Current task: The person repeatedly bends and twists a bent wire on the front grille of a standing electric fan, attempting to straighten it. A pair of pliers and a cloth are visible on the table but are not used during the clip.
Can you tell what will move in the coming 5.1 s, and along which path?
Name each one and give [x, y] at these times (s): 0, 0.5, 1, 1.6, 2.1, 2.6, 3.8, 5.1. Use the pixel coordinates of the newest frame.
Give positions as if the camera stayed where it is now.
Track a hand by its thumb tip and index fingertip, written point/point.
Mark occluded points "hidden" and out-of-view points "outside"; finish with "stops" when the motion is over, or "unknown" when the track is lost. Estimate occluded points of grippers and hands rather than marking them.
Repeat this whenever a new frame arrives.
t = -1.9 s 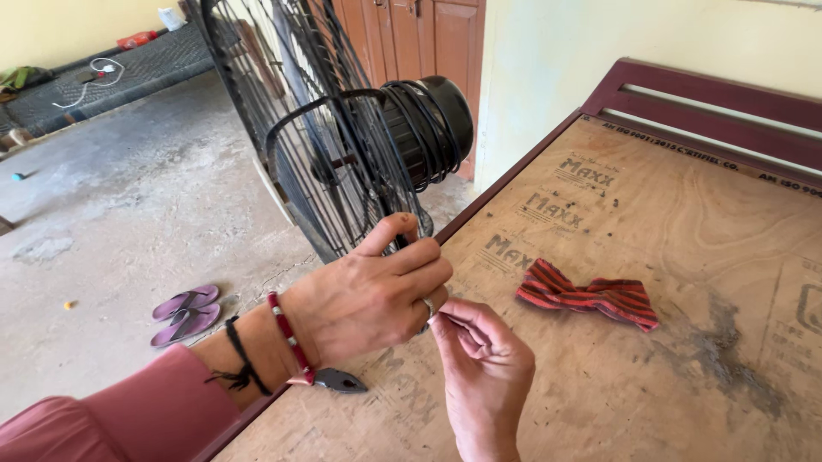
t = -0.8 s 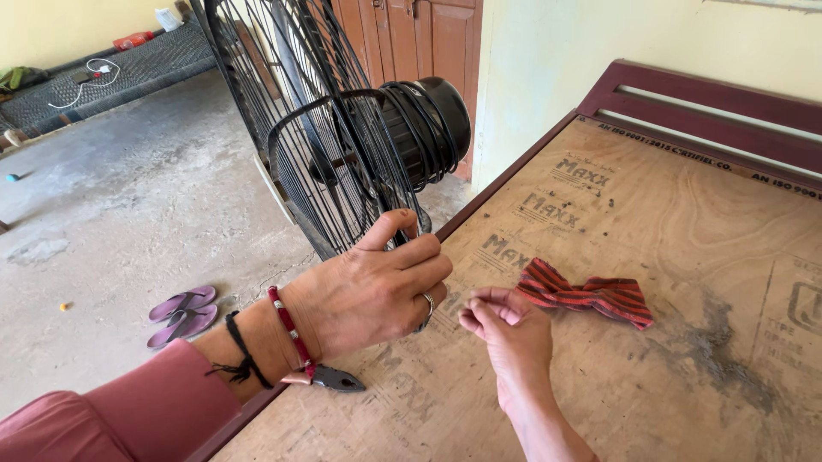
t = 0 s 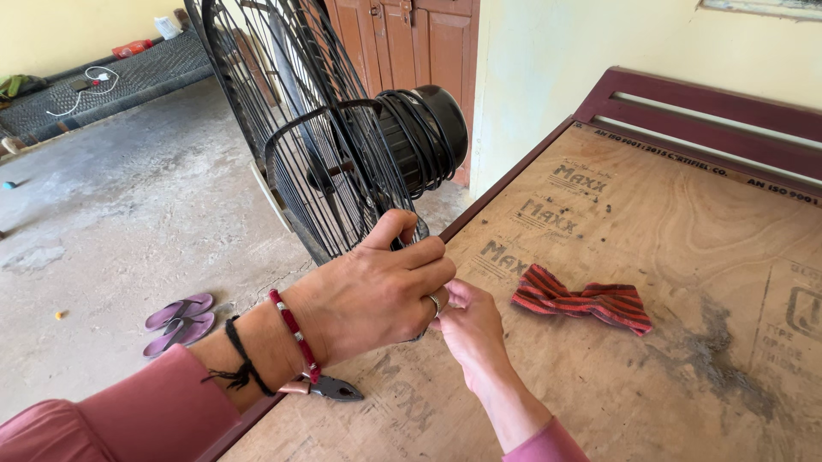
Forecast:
small metal screw: hidden hidden hidden [476, 267] hidden hidden outside [616, 212]
left hand: [415, 314]/[407, 308] [436, 318]/[416, 320] [427, 310]/[416, 316] [438, 354]/[448, 306] outside/[529, 425] outside outside [557, 208]/[561, 203]
right hand: [435, 306]/[425, 286] [441, 289]/[431, 264] [442, 293]/[434, 259] [445, 291]/[439, 281] [519, 433]/[506, 406] outside outside [610, 216]/[605, 210]

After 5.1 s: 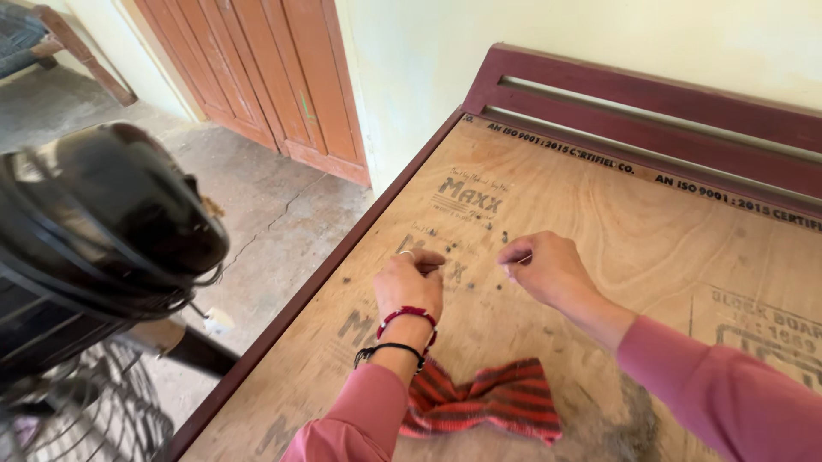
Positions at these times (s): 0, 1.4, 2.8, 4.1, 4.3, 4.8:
small metal screw: [516, 262] [463, 245] outside outside outside outside
left hand: [436, 271]/[441, 262] [418, 243]/[419, 239] outside outside outside outside
right hand: [509, 269]/[504, 259] [465, 245]/[463, 247] outside outside outside outside

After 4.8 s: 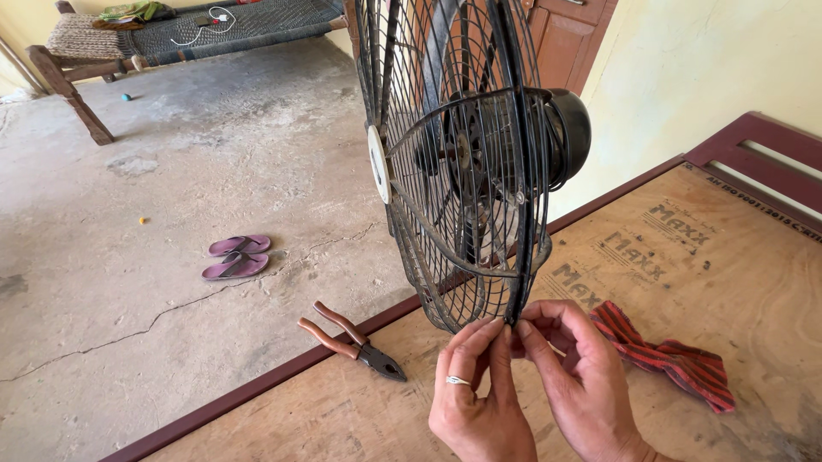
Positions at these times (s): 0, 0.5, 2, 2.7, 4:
left hand: [502, 336]/[492, 323] [500, 336]/[490, 321] [494, 346]/[501, 341] [508, 326]/[499, 318] [500, 321]/[474, 321]
right hand: [524, 330]/[522, 320] [520, 341]/[515, 321] [504, 346]/[511, 318] [503, 337]/[520, 323] [543, 331]/[543, 321]

